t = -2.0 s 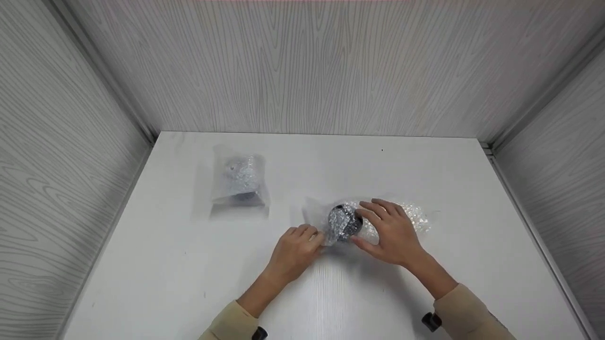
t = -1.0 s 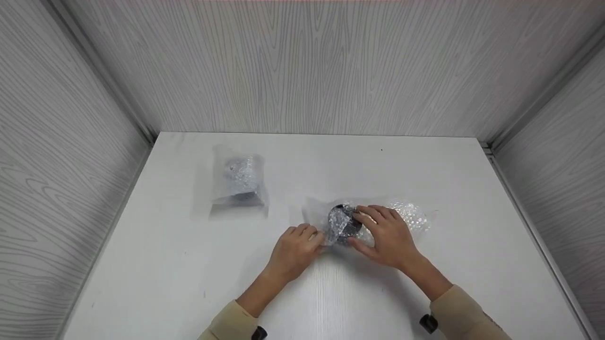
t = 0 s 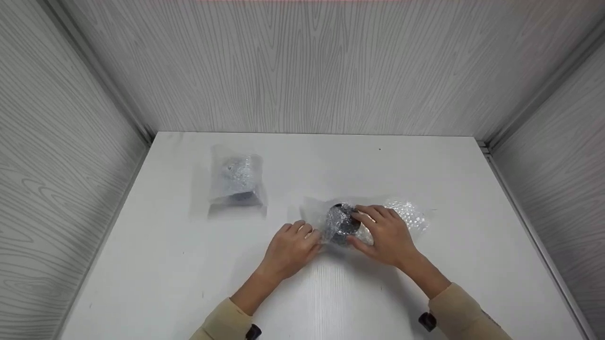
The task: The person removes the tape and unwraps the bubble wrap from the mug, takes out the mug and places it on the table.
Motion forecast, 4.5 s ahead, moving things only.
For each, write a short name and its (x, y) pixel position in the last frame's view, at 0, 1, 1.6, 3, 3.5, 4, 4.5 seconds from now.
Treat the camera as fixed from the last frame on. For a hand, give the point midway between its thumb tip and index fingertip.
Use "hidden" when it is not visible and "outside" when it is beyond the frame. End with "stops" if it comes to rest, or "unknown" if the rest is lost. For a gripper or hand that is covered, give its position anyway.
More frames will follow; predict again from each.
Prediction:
clear bubble wrap sheet: (354, 222) (353, 223) (351, 223) (347, 225) stops
left hand: (315, 236) (304, 233) (292, 228) (273, 217) (265, 216) (259, 218) (255, 224)

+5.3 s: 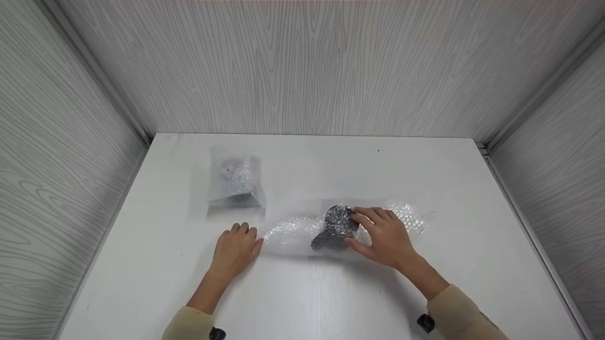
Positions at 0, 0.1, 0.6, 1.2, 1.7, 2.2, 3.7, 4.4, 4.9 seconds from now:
left hand: (253, 232) (253, 233) (254, 227) (275, 222) (295, 224) (306, 227) (315, 223) (312, 226) (307, 233)

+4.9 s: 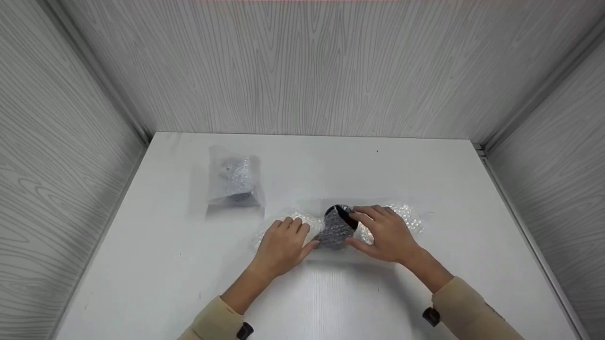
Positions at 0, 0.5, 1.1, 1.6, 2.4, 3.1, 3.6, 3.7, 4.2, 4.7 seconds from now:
clear bubble wrap sheet: (339, 231) (339, 233) (338, 237) (337, 239) (336, 245) stops
left hand: (306, 232) (303, 240) (303, 251) (300, 263) (299, 246) (305, 236) (309, 235) stops
right hand: (345, 223) (345, 224) (345, 223) (345, 222) (346, 221) (345, 220) (352, 215) (352, 215) (353, 212) (355, 206)

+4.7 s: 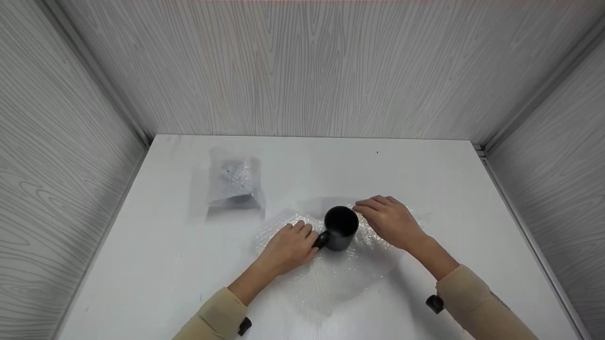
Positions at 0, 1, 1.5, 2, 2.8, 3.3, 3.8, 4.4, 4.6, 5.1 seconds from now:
right hand: (355, 207) (358, 189) (357, 181) (354, 176) (349, 175) (349, 175) (351, 181) (344, 200) (341, 206) (334, 215)

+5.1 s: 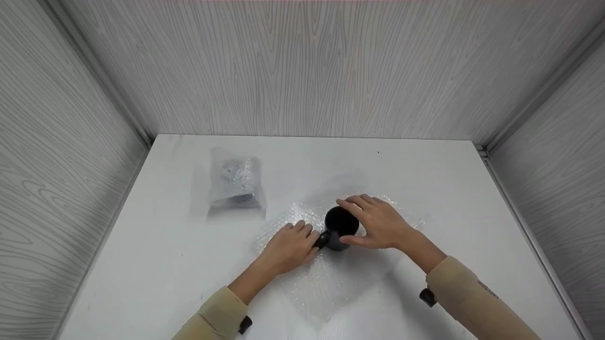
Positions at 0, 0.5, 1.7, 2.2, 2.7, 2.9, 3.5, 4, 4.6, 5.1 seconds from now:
black mug: (341, 229) (341, 228) (340, 229) (340, 228) (346, 228) (352, 228) (372, 220) (398, 215) (433, 210) (459, 212)
clear bubble wrap sheet: (337, 244) (337, 244) (337, 244) (338, 245) (343, 248) (345, 248) (346, 240) (348, 230) (350, 214) (352, 206)
left hand: (312, 236) (311, 236) (305, 242) (297, 251) (300, 254) (302, 254) (309, 251) (315, 246) (320, 238) (330, 234)
right hand: (334, 215) (330, 220) (329, 221) (329, 222) (335, 222) (340, 220) (362, 212) (390, 206) (427, 201) (454, 203)

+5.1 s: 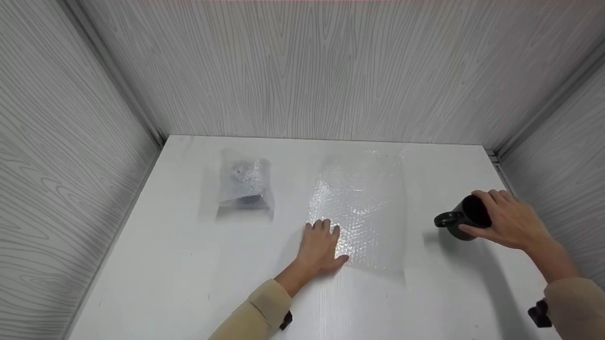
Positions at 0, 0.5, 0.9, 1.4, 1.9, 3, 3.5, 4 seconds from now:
black mug: (469, 217) (482, 219) (487, 223) (490, 224) stops
clear bubble wrap sheet: (360, 209) (366, 204) (373, 201) (378, 200) (382, 199) (388, 200) stops
left hand: (338, 237) (348, 233) (356, 232) (363, 232) (368, 231) (374, 230) (374, 227) (342, 218)
right hand: (464, 208) (478, 210) (483, 211) (484, 212) (485, 214) (485, 211) (458, 203) (406, 204)

